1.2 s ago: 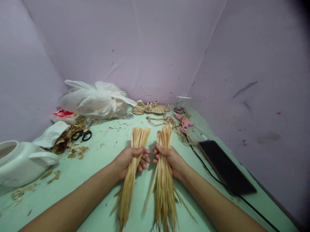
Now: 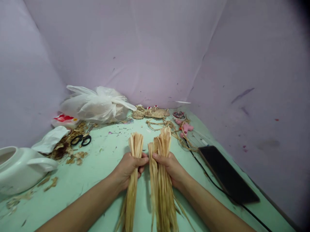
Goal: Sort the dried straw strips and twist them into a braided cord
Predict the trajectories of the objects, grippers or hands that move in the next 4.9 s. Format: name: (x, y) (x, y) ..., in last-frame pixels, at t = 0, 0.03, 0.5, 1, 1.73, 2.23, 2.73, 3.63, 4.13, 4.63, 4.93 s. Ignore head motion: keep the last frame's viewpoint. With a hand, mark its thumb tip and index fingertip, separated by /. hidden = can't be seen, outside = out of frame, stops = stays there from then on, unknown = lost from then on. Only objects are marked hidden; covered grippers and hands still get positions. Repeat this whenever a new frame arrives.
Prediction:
thin bundle of dried husks: (133, 179) (133, 179) (133, 178) (135, 179) (102, 150) (132, 175) (135, 176) (137, 177) (137, 178) stops
left hand: (151, 160)/(148, 160) (152, 160)/(149, 161) (147, 159)/(144, 159) (150, 162)/(145, 166) (119, 134)/(117, 133) (153, 159)/(149, 159) (148, 156)/(150, 160) (153, 161)/(147, 160) (155, 163)/(151, 162) (153, 161)/(152, 157) (149, 159)/(151, 154)
right hand: (153, 155)/(151, 156) (153, 155)/(150, 157) (152, 156)/(150, 157) (147, 163)/(146, 162) (160, 155)/(159, 152) (152, 167)/(146, 158) (154, 153)/(155, 150) (153, 154)/(156, 153) (152, 156)/(153, 155) (151, 160)/(152, 157) (155, 159)/(154, 156)

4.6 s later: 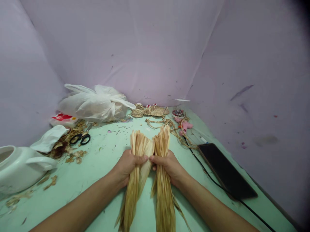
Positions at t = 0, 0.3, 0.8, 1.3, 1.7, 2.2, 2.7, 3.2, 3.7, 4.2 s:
thin bundle of dried husks: (135, 175) (134, 175) (135, 176) (135, 177) (136, 177) (105, 159) (132, 174) (133, 177) (132, 179) (128, 171)
thick bundle of dried husk strips: (163, 176) (165, 177) (162, 176) (161, 175) (162, 177) (174, 160) (162, 178) (161, 179) (161, 181) (165, 176)
left hand: (152, 159)/(151, 155) (148, 157)/(150, 152) (151, 160)/(151, 152) (152, 161)/(150, 156) (151, 162)/(150, 157) (124, 140)/(124, 136) (150, 159)/(149, 154) (151, 161)/(149, 157) (153, 165)/(150, 165) (147, 161)/(146, 161)
right hand: (150, 158)/(151, 155) (154, 157)/(154, 154) (149, 158)/(149, 154) (148, 161)/(148, 155) (151, 161)/(148, 154) (169, 143)/(171, 142) (150, 157)/(149, 156) (148, 164)/(146, 155) (152, 171)/(142, 157) (158, 160)/(156, 154)

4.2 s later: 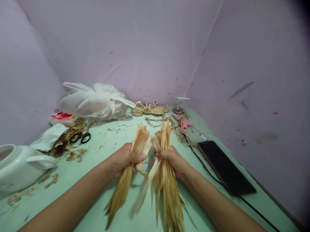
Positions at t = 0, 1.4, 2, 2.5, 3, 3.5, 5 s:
thin bundle of dried husks: (129, 169) (134, 165) (136, 174) (135, 175) stops
thick bundle of dried husk strips: (166, 173) (161, 163) (167, 175) (166, 175) (165, 176) (165, 176) (163, 177)
left hand: (148, 159)/(146, 159) (149, 150)/(146, 157) (151, 154)/(150, 157) stops
right hand: (158, 157)/(157, 152) (151, 156)/(147, 152) (156, 151)/(158, 154) (153, 152)/(156, 153) (153, 151)/(157, 152) (152, 153)/(154, 151) (148, 158)/(149, 154)

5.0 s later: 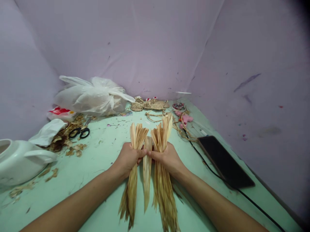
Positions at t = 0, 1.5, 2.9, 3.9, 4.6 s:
thin bundle of dried husks: (133, 170) (117, 149) (140, 171) (135, 173) (137, 170)
thick bundle of dried husk strips: (162, 171) (168, 166) (166, 171) stops
left hand: (150, 150)/(143, 154) (132, 135)/(129, 136) (152, 153)/(152, 153) (144, 154)/(149, 149) (151, 151)/(149, 145)
right hand: (147, 152)/(148, 149) (155, 147)/(155, 145) (151, 148)/(153, 147) (152, 147)/(155, 147) (149, 150)/(151, 147)

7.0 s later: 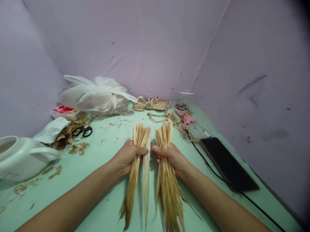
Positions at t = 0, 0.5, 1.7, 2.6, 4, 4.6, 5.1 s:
thin bundle of dried husks: (135, 168) (134, 170) (135, 171) (123, 150) (136, 172) stops
left hand: (151, 154)/(152, 149) (153, 151)/(149, 151) (151, 155)/(147, 156) (137, 135)/(133, 136) (153, 149)/(150, 150) (154, 151)/(151, 151) (150, 151)/(147, 149)
right hand: (153, 148)/(156, 150) (151, 152)/(151, 149) (151, 155)/(150, 149) (158, 144)/(158, 140) (152, 150)/(154, 146) (152, 150)/(154, 147) (153, 150)/(155, 149)

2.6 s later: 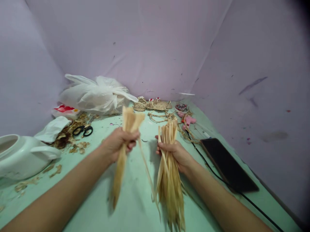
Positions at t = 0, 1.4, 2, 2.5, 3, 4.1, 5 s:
thin bundle of dried husks: (124, 150) (137, 171) (138, 171) (136, 170) (138, 169) (138, 170) (123, 156)
thick bundle of dried husk strips: (170, 168) (168, 170) (167, 170) (167, 171) (166, 168) (166, 170) (173, 160)
left hand: (138, 135)/(134, 136) (153, 149)/(150, 150) (155, 151)/(152, 151) (150, 151)/(148, 149) (153, 150)/(150, 148) (155, 154)/(148, 153) (140, 142)/(136, 143)
right hand: (158, 144)/(159, 140) (153, 150)/(155, 146) (153, 150)/(155, 147) (153, 150)/(156, 149) (153, 152)/(154, 148) (151, 156)/(146, 149) (165, 141)/(168, 138)

